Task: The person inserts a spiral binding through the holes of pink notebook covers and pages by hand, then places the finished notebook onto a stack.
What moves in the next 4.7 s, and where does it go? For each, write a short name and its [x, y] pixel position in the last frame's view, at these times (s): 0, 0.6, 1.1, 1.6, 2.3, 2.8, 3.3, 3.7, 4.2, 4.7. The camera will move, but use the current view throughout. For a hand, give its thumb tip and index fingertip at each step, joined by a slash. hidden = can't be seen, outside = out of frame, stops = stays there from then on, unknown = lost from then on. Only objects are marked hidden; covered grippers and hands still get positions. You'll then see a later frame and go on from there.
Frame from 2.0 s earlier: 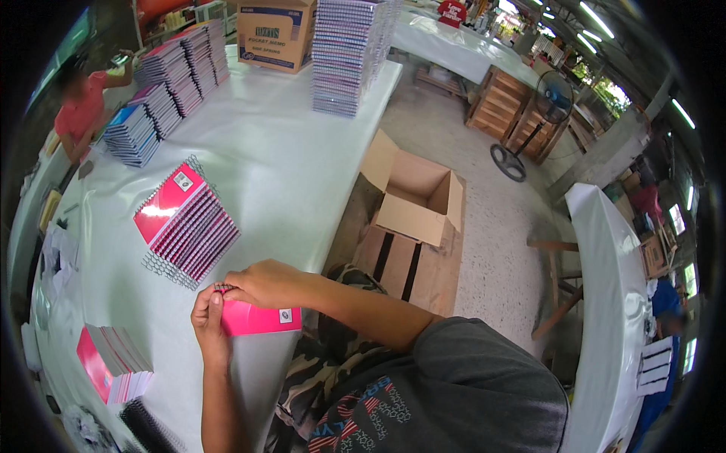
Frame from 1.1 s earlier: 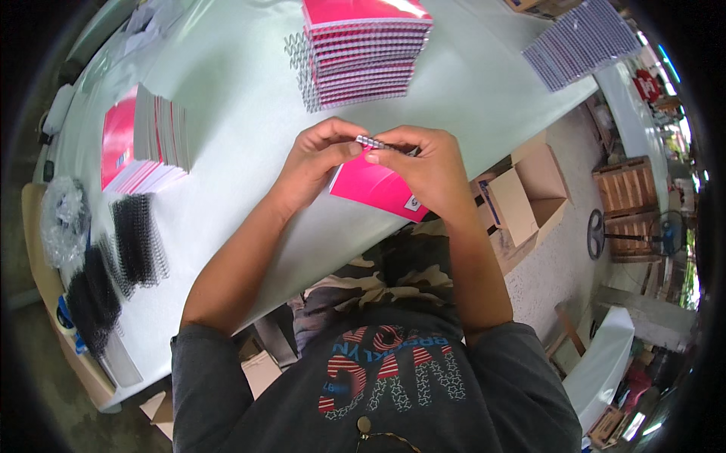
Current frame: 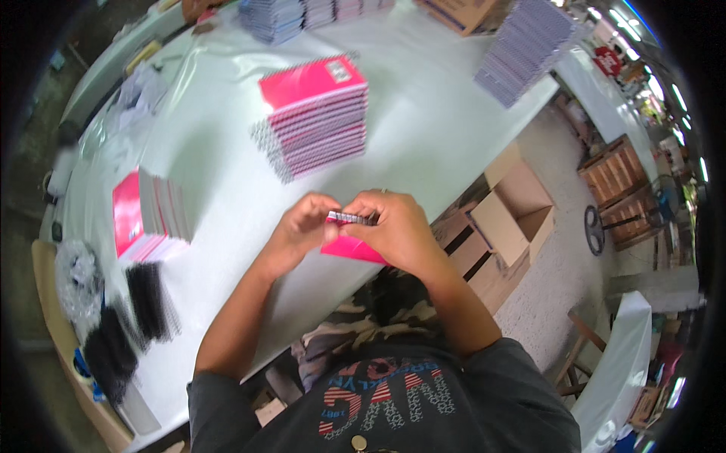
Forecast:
pink spiral notebook: [354, 241] [325, 40] [309, 81] [305, 80] [314, 78] stops
left hand: [336, 231]/[334, 220] [261, 65]/[247, 52] [258, 99]/[254, 102] [255, 96]/[258, 113] [229, 91]/[226, 98] [89, 325]/[81, 306] outside outside outside outside
right hand: [347, 231]/[350, 217] [361, 51]/[383, 49] [342, 72]/[348, 61] [344, 67]/[351, 66] [366, 73]/[376, 67] [374, 112]/[376, 97] [362, 147]/[368, 129] [364, 147]/[368, 130] [359, 145]/[361, 131] [360, 148]/[362, 133]

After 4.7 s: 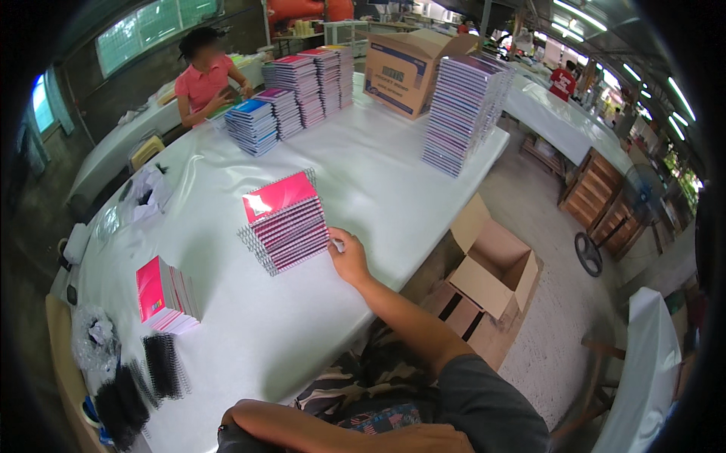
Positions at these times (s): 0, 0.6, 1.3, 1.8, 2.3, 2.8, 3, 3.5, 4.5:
pink notebook: [150, 289] [150, 289] [257, 352] [270, 337] [279, 331] [280, 319] [274, 322] stops
black spiral coil: hidden hidden hidden hidden hidden [196, 349] [246, 333] [243, 326] [218, 362]
left hand: outside [326, 386]/[324, 375] [249, 377]/[247, 356] [257, 349]/[245, 337] [172, 359]/[161, 356] [196, 356]/[188, 344] [242, 336]/[246, 337] [236, 325]/[245, 344] [233, 320]/[233, 328]
right hand: [328, 244]/[327, 231] [337, 243]/[337, 227] [291, 321]/[274, 325] [290, 338]/[278, 325] [286, 337]/[268, 331] [292, 324]/[278, 313] [291, 323]/[280, 312] [292, 321]/[282, 311] [290, 327]/[277, 319]

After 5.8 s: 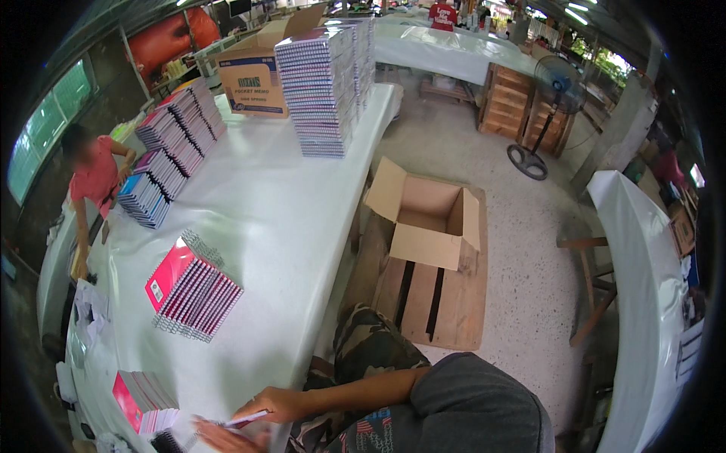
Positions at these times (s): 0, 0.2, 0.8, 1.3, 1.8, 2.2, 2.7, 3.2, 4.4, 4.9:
pink notebook: [244, 421] [251, 431] [253, 437] [256, 439] [253, 438] [258, 436] [246, 345] [255, 355] [253, 361] [245, 369]
black spiral coil: [210, 422] [224, 441] [231, 442] [223, 443] [234, 442] hidden hidden hidden [228, 342] [228, 348]
left hand: [246, 430]/[213, 421] [228, 438]/[193, 439] [236, 443]/[207, 442] [254, 438]/[208, 444] [255, 438]/[207, 436] [262, 433]/[218, 434] [212, 363]/[210, 347] [225, 346]/[226, 337] [225, 350]/[227, 339] [224, 356]/[223, 348]
right hand: [255, 421]/[235, 418] [261, 429]/[237, 427] [271, 432]/[243, 433] [265, 440]/[245, 435] [267, 434]/[236, 423] [265, 436]/[229, 416] [241, 375]/[210, 340] [231, 345]/[237, 341] [233, 349]/[230, 337] [229, 353]/[232, 347]

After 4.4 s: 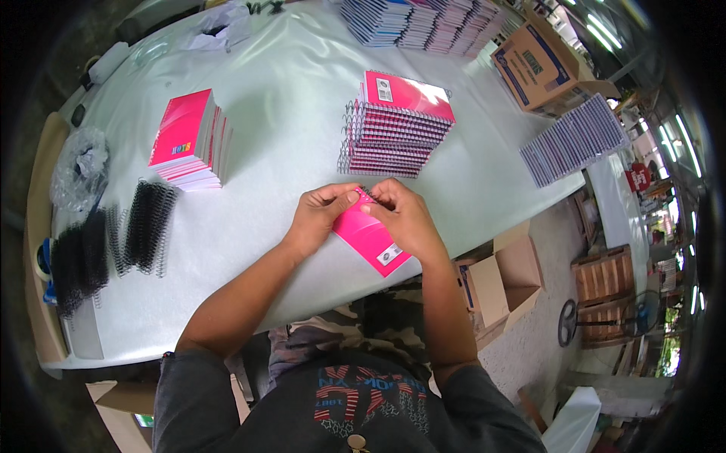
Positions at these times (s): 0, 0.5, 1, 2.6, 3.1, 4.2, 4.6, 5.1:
pink notebook: [372, 234] [365, 235] [370, 226] [414, 93] stops
pink notebook: [180, 127] [180, 127] [180, 127] [180, 127] [309, 269] [331, 236] stops
black spiral coil: [371, 196] [374, 203] [393, 204] [416, 76] stops
left hand: [354, 196]/[362, 190] [349, 201]/[358, 194] [345, 204]/[358, 185] [231, 130]/[233, 83] [272, 294]/[288, 263] [163, 233]/[152, 232] [149, 226]/[142, 237] [267, 226]/[265, 230]
right hand: [367, 205]/[367, 192] [366, 206]/[371, 204] [378, 208]/[383, 201] [485, 169]/[487, 159] [349, 234]/[325, 222] [344, 242]/[336, 228] [344, 242]/[337, 224] [347, 239]/[338, 221]

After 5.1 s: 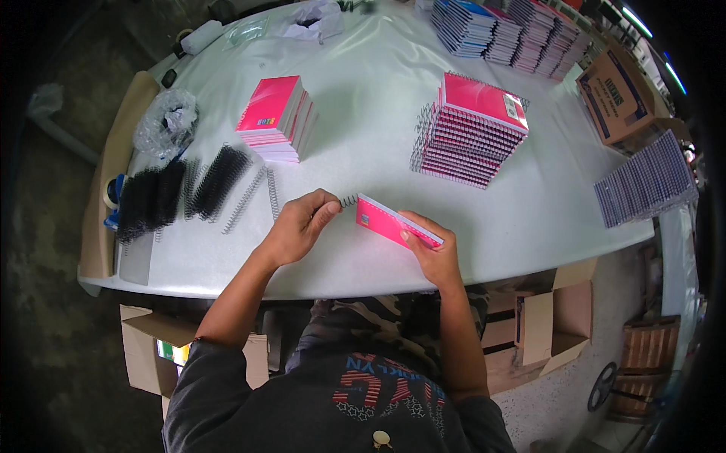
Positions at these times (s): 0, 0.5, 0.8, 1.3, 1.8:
black spiral coil: [344, 203] [325, 208] [310, 212] [297, 224] [295, 161]
left hand: [332, 202]/[331, 207] [336, 185]/[328, 221] [334, 180]/[328, 217] [347, 204]/[341, 215] [357, 210]/[372, 184]

